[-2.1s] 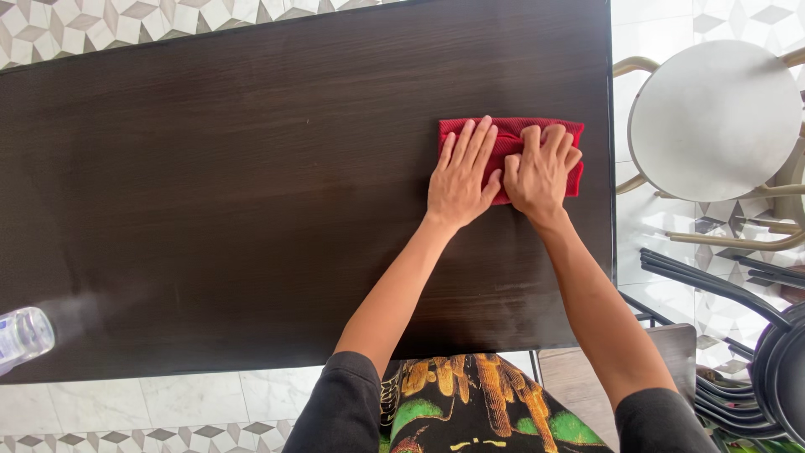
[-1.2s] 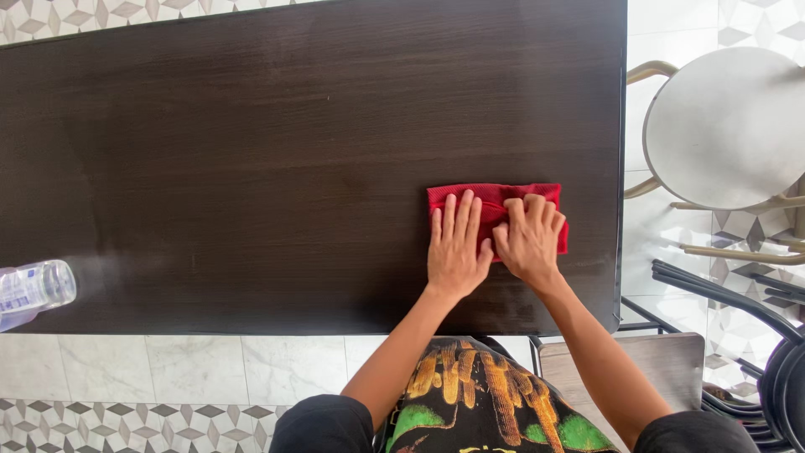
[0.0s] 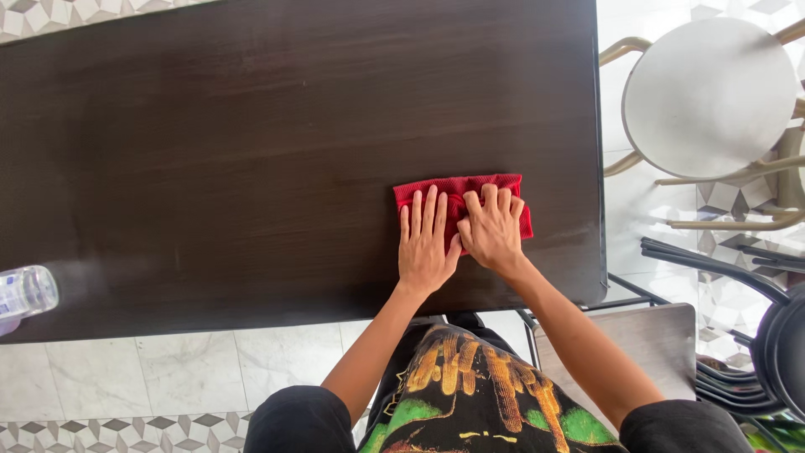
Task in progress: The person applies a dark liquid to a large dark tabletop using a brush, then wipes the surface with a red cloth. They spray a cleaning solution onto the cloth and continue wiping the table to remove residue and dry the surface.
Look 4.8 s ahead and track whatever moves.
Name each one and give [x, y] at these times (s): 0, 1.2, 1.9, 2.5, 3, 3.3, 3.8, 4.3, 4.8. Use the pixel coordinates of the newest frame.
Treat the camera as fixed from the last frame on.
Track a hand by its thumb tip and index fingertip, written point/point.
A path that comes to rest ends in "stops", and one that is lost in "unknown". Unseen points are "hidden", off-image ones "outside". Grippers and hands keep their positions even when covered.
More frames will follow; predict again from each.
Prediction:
red cloth: [462, 214] [473, 261] [462, 237] [523, 234] [459, 255] [484, 277] [471, 223] [464, 269] [465, 228]
left hand: [460, 237]/[441, 196] [469, 279]/[453, 240] [460, 260]/[443, 220] [517, 255]/[510, 212] [458, 277]/[442, 237] [481, 297]/[466, 254] [460, 242]/[452, 201] [454, 290]/[441, 250] [453, 246]/[447, 209]
right hand: [462, 219]/[467, 199] [474, 266]/[478, 246] [461, 242]/[470, 225] [528, 228]/[537, 216] [459, 259]/[468, 241] [493, 276]/[502, 260] [472, 217]/[481, 201] [470, 273]/[476, 256] [467, 222]/[476, 209]

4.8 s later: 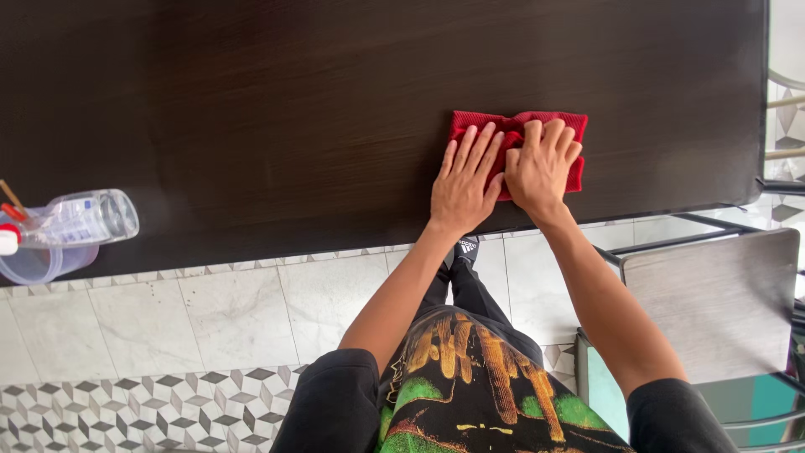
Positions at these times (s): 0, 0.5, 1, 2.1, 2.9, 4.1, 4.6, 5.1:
red cloth: [517, 155] [434, 191] [425, 199] [389, 225] [330, 217] [313, 215] [338, 224] [337, 165]
left hand: [504, 175]/[498, 133] [424, 221]/[409, 184] [425, 196]/[416, 159] [386, 229]/[372, 192] [327, 229]/[304, 195] [307, 225]/[280, 193] [328, 231]/[307, 201] [326, 164]/[306, 128]
right hand: [518, 149]/[528, 134] [444, 203]/[449, 183] [430, 208]/[449, 169] [394, 233]/[403, 200] [334, 241]/[333, 203] [315, 237]/[303, 201] [331, 242]/[322, 202] [327, 178]/[324, 133]

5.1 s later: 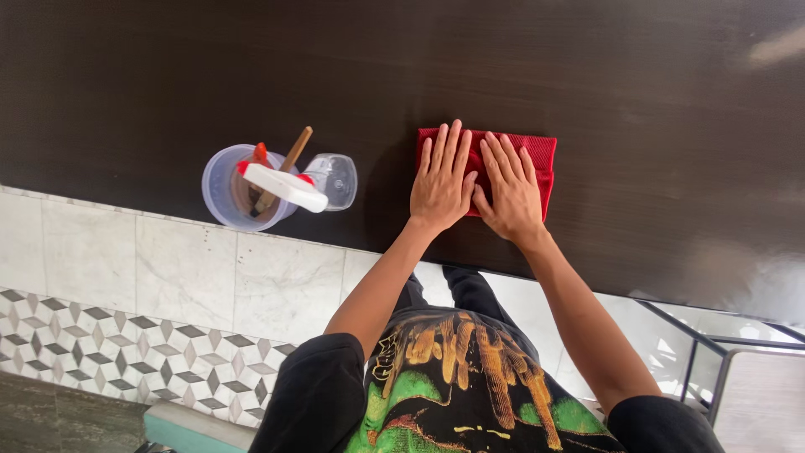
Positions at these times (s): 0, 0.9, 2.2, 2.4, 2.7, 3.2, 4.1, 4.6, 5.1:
red cloth: [485, 174] [455, 194] [496, 149] [526, 147] [509, 203] [457, 156] [525, 189] [483, 102] outside
left hand: [471, 170]/[464, 130] [445, 200]/[428, 165] [481, 157]/[475, 116] [515, 155]/[513, 110] [494, 219]/[491, 177] [443, 168]/[433, 126] [506, 199]/[504, 158] [459, 106]/[444, 61] outside
right hand: [473, 184]/[484, 139] [447, 210]/[441, 169] [487, 162]/[489, 121] [520, 163]/[525, 122] [499, 225]/[501, 186] [452, 171]/[443, 131] [516, 199]/[515, 164] [468, 110]/[470, 58] outside

